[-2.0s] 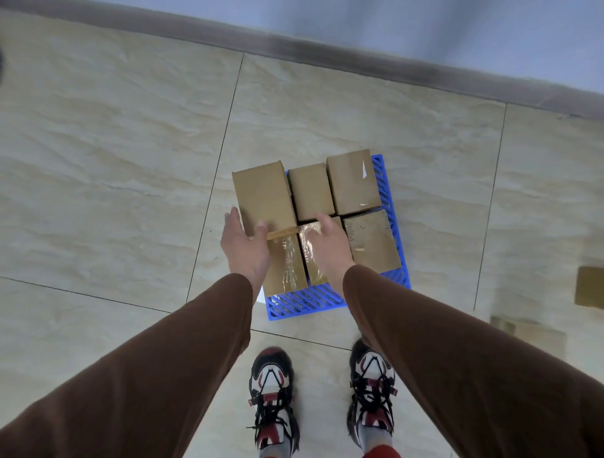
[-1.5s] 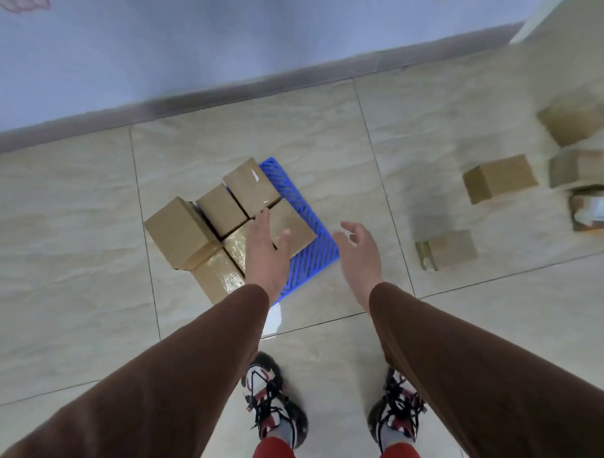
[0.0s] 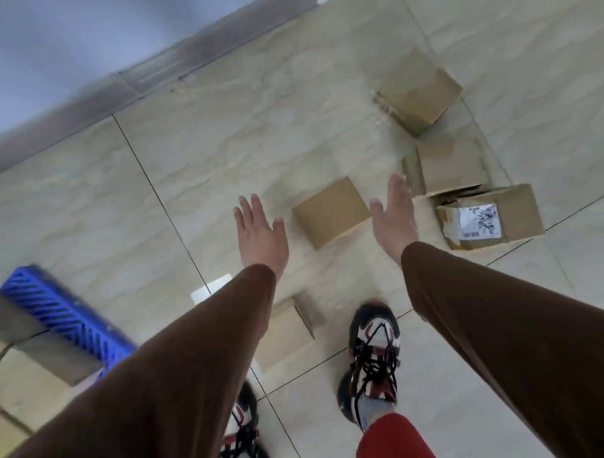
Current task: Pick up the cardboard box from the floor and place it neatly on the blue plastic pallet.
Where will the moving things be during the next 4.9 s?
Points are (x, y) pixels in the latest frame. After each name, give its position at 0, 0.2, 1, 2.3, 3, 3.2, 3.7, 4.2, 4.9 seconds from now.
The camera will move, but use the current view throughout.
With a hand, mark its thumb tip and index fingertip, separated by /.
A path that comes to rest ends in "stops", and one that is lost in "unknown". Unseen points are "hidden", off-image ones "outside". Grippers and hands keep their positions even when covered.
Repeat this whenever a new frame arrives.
plain brown cardboard box: (331, 212) (329, 213) (177, 267) outside outside outside outside stops
left hand: (274, 217)/(250, 197) (303, 205)/(282, 197) (129, 320)/(118, 278) outside outside outside outside (48, 425)/(79, 410) (461, 250)/(446, 254)
right hand: (378, 198)/(398, 174) (358, 196)/(377, 180) (166, 251)/(160, 233) outside outside outside outside (170, 404)/(174, 403) (569, 251)/(540, 252)

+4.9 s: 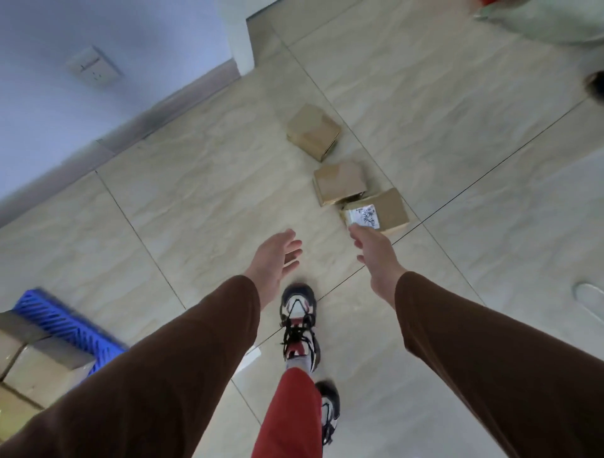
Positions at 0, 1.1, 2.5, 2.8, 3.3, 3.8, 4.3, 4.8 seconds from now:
worn pale cardboard box: (340, 182) (337, 185) (17, 360) outside outside outside stops
left hand: (292, 232)/(296, 237) (322, 169)/(314, 176) outside/(4, 397) outside outside outside outside (80, 352)/(90, 349)
right hand: (352, 227)/(347, 230) (354, 165)/(353, 169) outside/(26, 347) outside outside outside outside/(3, 325) (101, 337)/(104, 336)

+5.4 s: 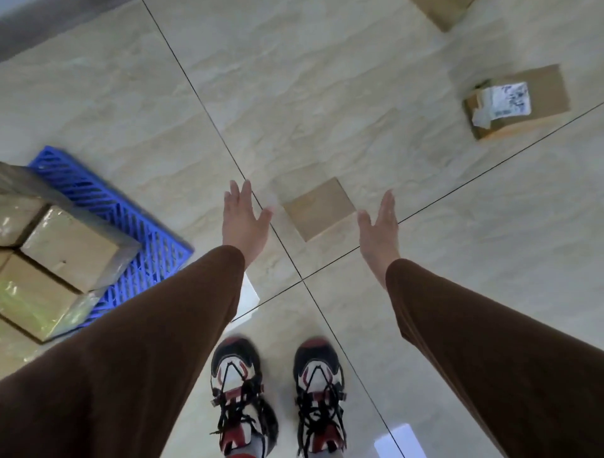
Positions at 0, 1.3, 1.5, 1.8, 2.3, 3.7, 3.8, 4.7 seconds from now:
small cardboard box: (319, 209) outside outside outside outside stops
left hand: (267, 206)/(244, 182) outside outside outside outside (483, 146)/(445, 123) (481, 131)/(444, 112) (506, 89)/(496, 100)
right hand: (365, 211)/(392, 192) outside outside (0, 366)/outside outside outside/(590, 116) outside/(601, 104) (554, 76)/(541, 86)

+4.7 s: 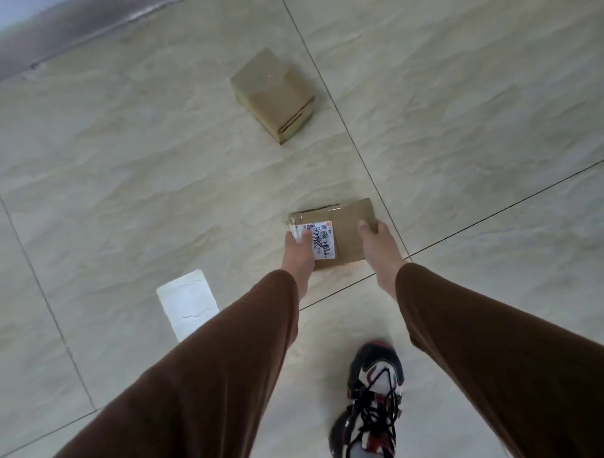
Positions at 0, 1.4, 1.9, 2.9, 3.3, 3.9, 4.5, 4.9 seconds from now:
cardboard box with white shipping label: (333, 233) outside outside outside outside outside stops
left hand: (306, 232)/(308, 236) outside outside outside outside outside outside outside/(6, 273)
right hand: (361, 221)/(366, 220) outside outside outside outside outside outside (87, 233)/(143, 214)

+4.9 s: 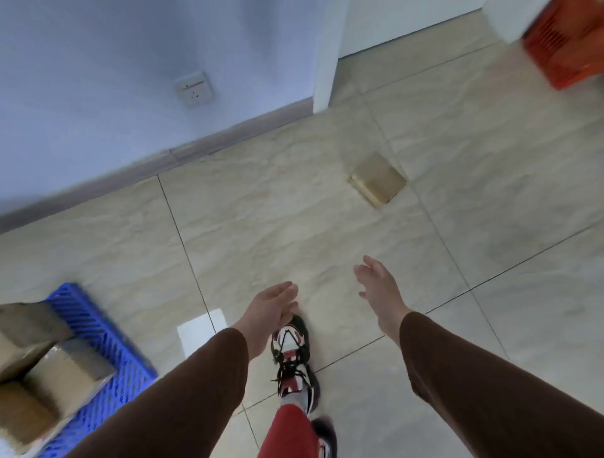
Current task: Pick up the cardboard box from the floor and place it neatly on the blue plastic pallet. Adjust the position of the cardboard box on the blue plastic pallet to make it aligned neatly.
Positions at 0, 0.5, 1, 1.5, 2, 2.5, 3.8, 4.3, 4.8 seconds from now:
worn pale cardboard box: (24, 335) (24, 335) (24, 335) (24, 335) (24, 335) (24, 335) (24, 335) (24, 335) (31, 302)
cardboard box with white shipping label: (21, 418) (21, 418) (21, 418) (21, 418) (21, 418) (21, 418) (21, 418) (21, 418) (44, 395)
taped cardboard box: (377, 179) (377, 179) (373, 186) (304, 198) (158, 316) (65, 383) (56, 372) (54, 372) (90, 344)
blue plastic pallet: (99, 364) (99, 364) (99, 364) (99, 364) (99, 364) (99, 364) (99, 364) (99, 364) (102, 418)
left hand: (297, 289)/(295, 288) (329, 192)/(306, 172) (375, 175)/(361, 184) (294, 199)/(285, 187) (127, 352)/(121, 348) (17, 451)/(7, 432) (28, 426)/(59, 420) outside outside
right hand: (355, 267)/(362, 258) (419, 179)/(435, 164) (386, 170)/(391, 167) (321, 192)/(319, 183) (164, 328)/(161, 313) (49, 408)/(56, 391) (53, 388)/(70, 360) (85, 399)/(102, 363) (115, 406)/(135, 368)

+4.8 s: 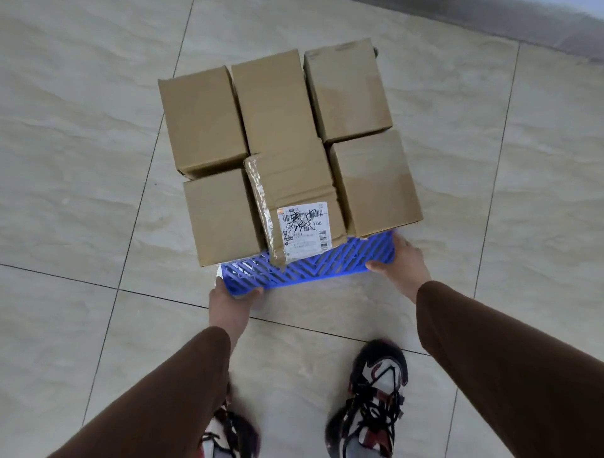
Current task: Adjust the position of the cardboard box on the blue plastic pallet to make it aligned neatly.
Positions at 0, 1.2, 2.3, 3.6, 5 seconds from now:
plain brown cardboard box: (275, 101) outside outside outside outside
worn pale cardboard box: (348, 91) (390, 16) outside outside outside
small cardboard box: (223, 217) (232, 89) (249, 14) stops
cardboard box with white shipping label: (295, 201) (304, 104) (321, 38) (320, 30) (320, 30)
taped cardboard box: (376, 183) (384, 112) (398, 47) stops
blue plastic pallet: (310, 264) (303, 185) (311, 133) stops
plain brown cardboard box: (203, 120) outside outside outside outside
left hand: (261, 288)/(243, 286) (246, 157)/(227, 183) (241, 130)/(243, 127) outside (285, 91)/(277, 97)
right hand: (365, 267)/(387, 242) (351, 187)/(373, 206) (363, 146)/(366, 161) outside (330, 87)/(339, 104)

